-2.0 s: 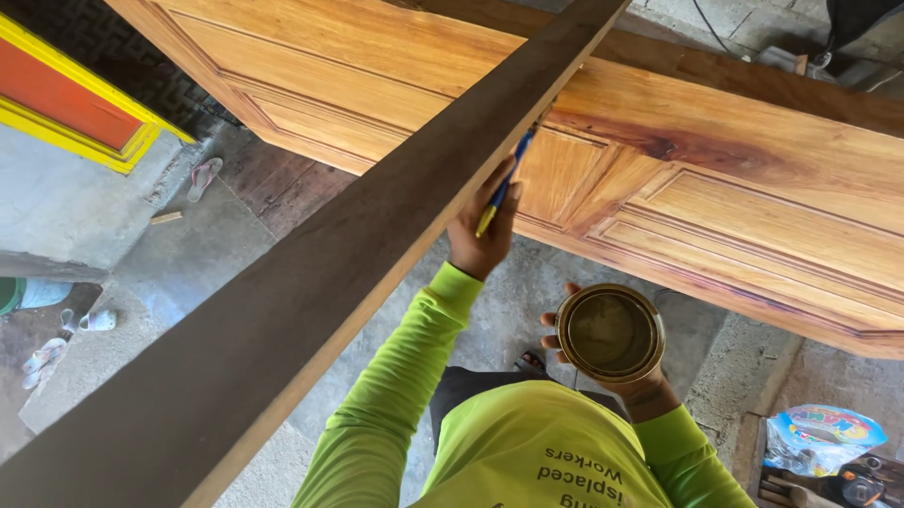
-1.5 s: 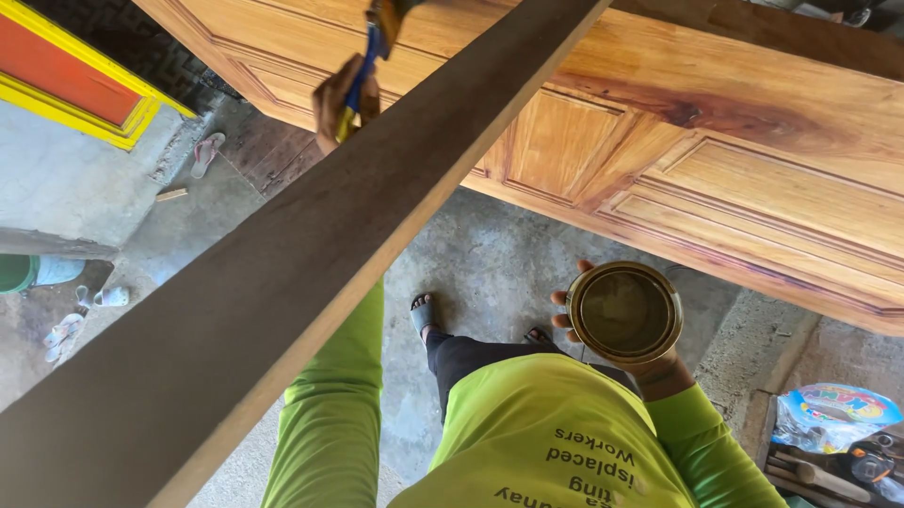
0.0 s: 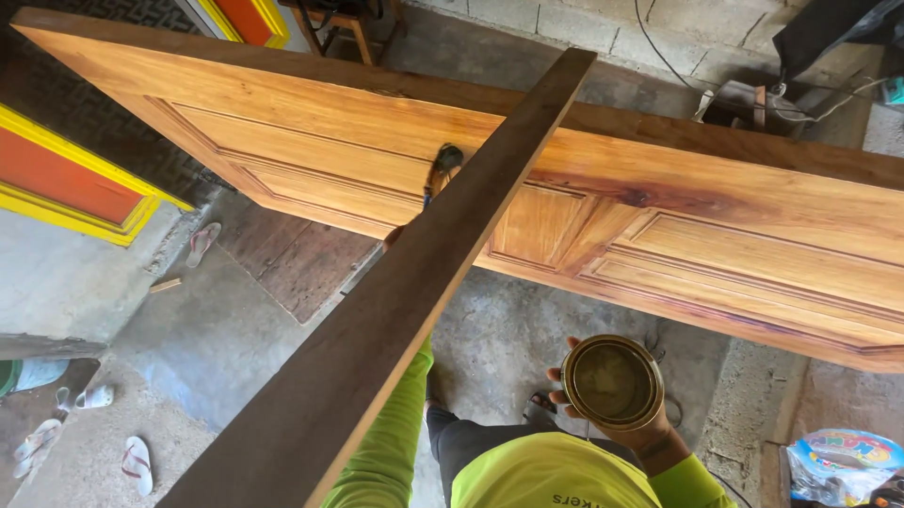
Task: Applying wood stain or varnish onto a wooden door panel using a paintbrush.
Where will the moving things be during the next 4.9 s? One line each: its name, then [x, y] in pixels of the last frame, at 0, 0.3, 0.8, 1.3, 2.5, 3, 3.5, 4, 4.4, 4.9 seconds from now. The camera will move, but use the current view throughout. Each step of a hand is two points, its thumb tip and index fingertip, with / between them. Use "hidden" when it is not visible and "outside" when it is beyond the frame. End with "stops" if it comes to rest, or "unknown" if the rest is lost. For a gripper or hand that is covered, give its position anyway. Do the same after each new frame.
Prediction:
paintbrush with blue and yellow handle: [431, 183] [402, 193] [509, 235] [432, 188] [496, 226] [612, 252] [525, 227] [565, 221] [469, 212] [624, 236]
open metal can of varnish: [612, 382] [613, 388] [609, 384] [610, 389] [634, 401] [634, 395] [645, 397] [643, 399] [631, 400] [632, 399]
left hand: [476, 250]/[464, 234] [476, 251]/[464, 238] [509, 267]/[500, 247] [471, 258]/[465, 245] [501, 257]/[497, 240] [605, 287]/[605, 266] [534, 262]/[532, 246] [562, 258]/[563, 240] [484, 231]/[477, 215] [624, 275]/[625, 255]
right hand: [636, 346]/[568, 343] [637, 353]/[569, 346] [629, 347]/[564, 345] [639, 353]/[565, 350] [658, 369]/[589, 361] [655, 364]/[588, 357] [668, 369]/[600, 357] [666, 366]/[596, 358] [651, 366]/[585, 361] [651, 369]/[586, 361]

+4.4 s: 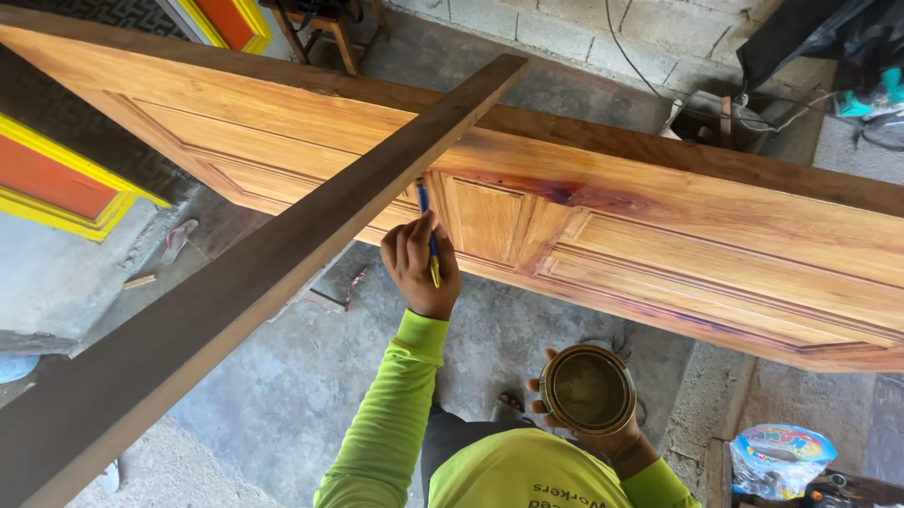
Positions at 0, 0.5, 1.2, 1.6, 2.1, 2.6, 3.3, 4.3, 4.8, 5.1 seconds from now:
paintbrush with blue and yellow handle: [425, 209] [571, 231] [523, 217] [615, 236] [437, 206] [578, 243] [519, 251] [569, 315] [594, 312] [599, 272]
open metal can of varnish: [588, 391] [589, 391] [600, 403] [602, 404] [597, 403] [619, 422] [602, 439] [656, 426] [667, 430] [671, 440]
left hand: [441, 227]/[433, 212] [573, 269]/[571, 249] [539, 257]/[532, 237] [607, 274]/[611, 254] [445, 227]/[439, 211] [594, 279]/[594, 266] [514, 282]/[518, 270] [568, 345]/[570, 327] [599, 328]/[597, 303] [603, 291]/[596, 267]
right hand: [607, 359]/[545, 355] [607, 361]/[547, 354] [612, 373]/[559, 365] [618, 376]/[558, 367] [608, 372]/[553, 368] [642, 390]/[574, 380] [633, 413]/[561, 392] [674, 395]/[610, 386] [686, 401]/[617, 388] [694, 408]/[619, 393]

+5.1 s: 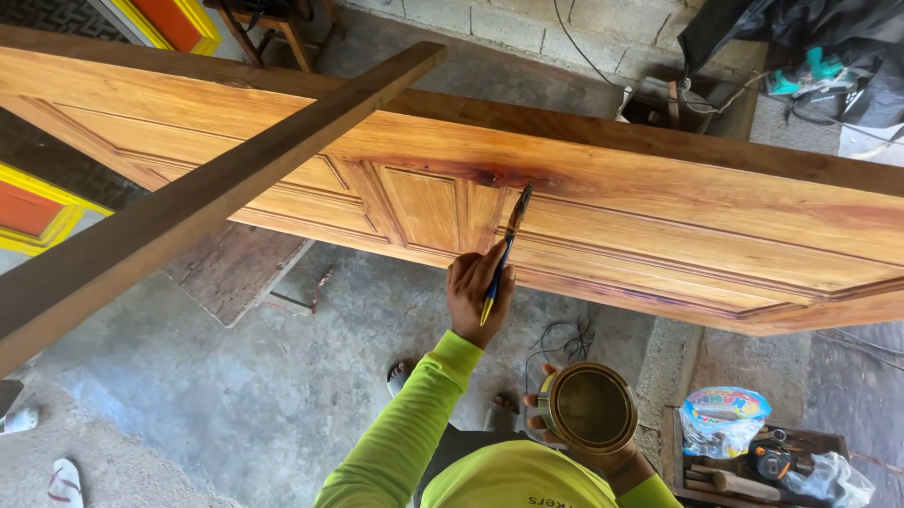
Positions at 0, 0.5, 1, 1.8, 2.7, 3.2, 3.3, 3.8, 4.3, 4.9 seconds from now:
paintbrush with blue and yellow handle: [506, 247] [476, 234] [508, 240] [494, 243] [497, 263] [515, 249] [512, 251] [515, 252] [520, 252] [522, 243]
open metal can of varnish: [588, 408] [590, 408] [599, 412] [605, 415] [615, 419] stops
left hand: [511, 266]/[502, 241] [479, 252]/[471, 229] [524, 255]/[506, 232] [507, 260]/[493, 238] [506, 285]/[502, 263] [520, 276]/[527, 252] [519, 281]/[526, 255] [527, 274]/[531, 254] [533, 277]/[539, 259] [539, 265]/[540, 250]
right hand: [608, 376]/[542, 367] [602, 377]/[548, 368] [612, 381]/[556, 372] [631, 380]/[562, 375] [628, 388]/[572, 379] [626, 385]/[569, 380] [629, 386]/[570, 380] [623, 387]/[567, 380] [630, 388]/[570, 382] [622, 388]/[568, 381]

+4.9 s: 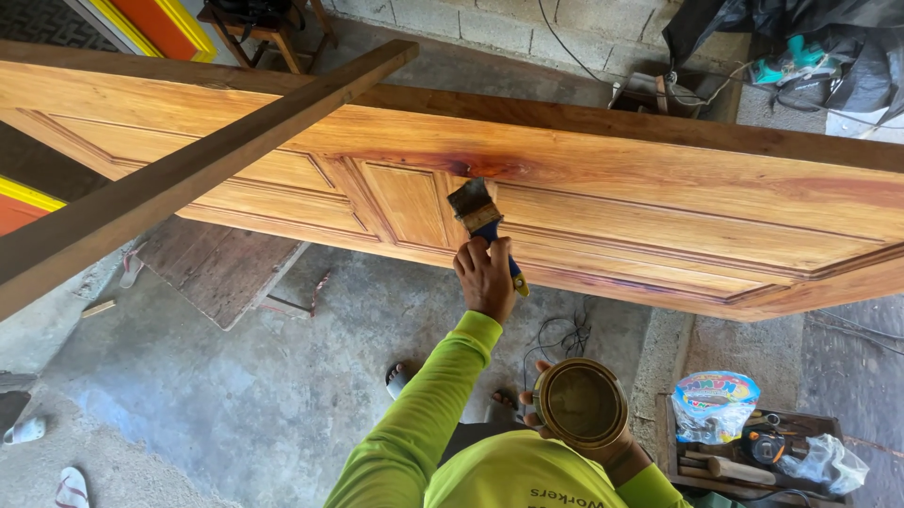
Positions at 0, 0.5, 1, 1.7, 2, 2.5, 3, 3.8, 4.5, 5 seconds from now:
paintbrush with blue and yellow handle: [487, 234] [491, 239] [490, 250] [487, 257] [489, 253] [485, 258] [479, 241] [487, 254] [476, 251] [485, 254]
left hand: [505, 255]/[505, 239] [507, 261]/[507, 245] [506, 274]/[506, 258] [499, 280]/[501, 265] [497, 276]/[502, 261] [495, 282]/[495, 267] [491, 273]/[495, 250] [500, 271]/[495, 263] [483, 277]/[487, 260] [496, 274]/[492, 266]

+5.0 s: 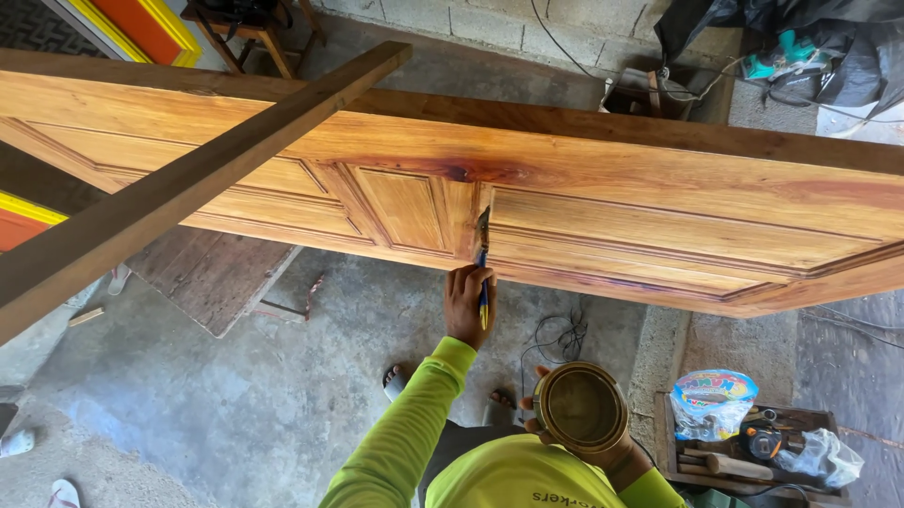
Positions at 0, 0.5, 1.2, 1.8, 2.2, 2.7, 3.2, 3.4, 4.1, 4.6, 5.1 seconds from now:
paintbrush with blue and yellow handle: [482, 258] [476, 241] [481, 240] [476, 259] [479, 243] [451, 238] [458, 242] [462, 251] [477, 242] [478, 247] [488, 249]
left hand: [494, 279]/[489, 270] [491, 260]/[483, 247] [490, 262]/[486, 251] [486, 282]/[478, 268] [487, 260]/[475, 245] [450, 252]/[449, 241] [458, 256]/[457, 244] [465, 263]/[462, 253] [484, 260]/[478, 247] [488, 262]/[484, 250] [497, 266]/[495, 254]
right hand: [588, 373]/[536, 370] [579, 377]/[535, 371] [584, 374]/[534, 372] [587, 375]/[534, 374] [579, 379]/[533, 374] [578, 375]/[530, 372] [579, 374]/[526, 372] [578, 379]/[530, 373] [576, 379]/[529, 374] [582, 377]/[532, 375] [574, 398]/[538, 378]

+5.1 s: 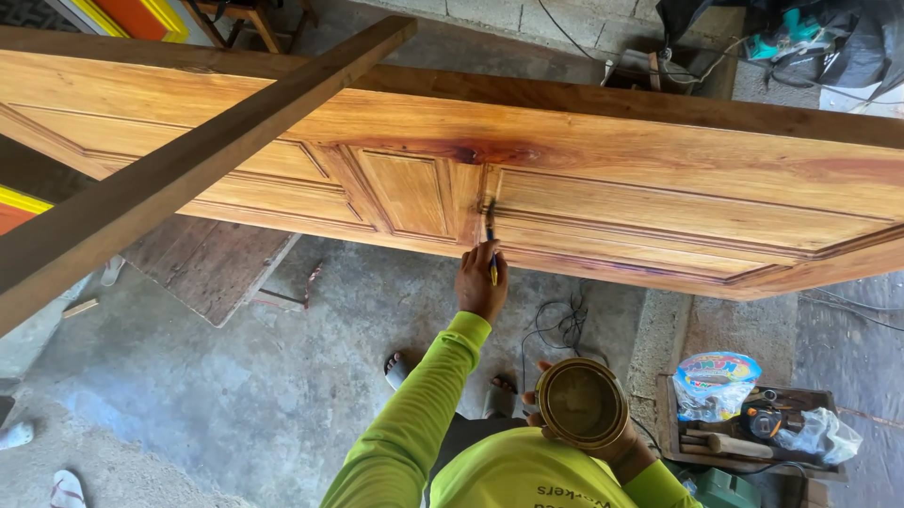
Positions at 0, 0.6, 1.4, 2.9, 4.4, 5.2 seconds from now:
paintbrush with blue and yellow handle: [490, 237] [481, 235] [484, 233] [507, 255] [526, 246] [478, 223]
left hand: [500, 254]/[498, 242] [488, 248]/[486, 237] [490, 240]/[488, 234] [511, 270]/[512, 257] [535, 264]/[534, 251] [485, 241]/[483, 227]
right hand: [579, 386]/[542, 367] [593, 371]/[542, 366] [588, 370]/[540, 363] [596, 378]/[552, 367] stops

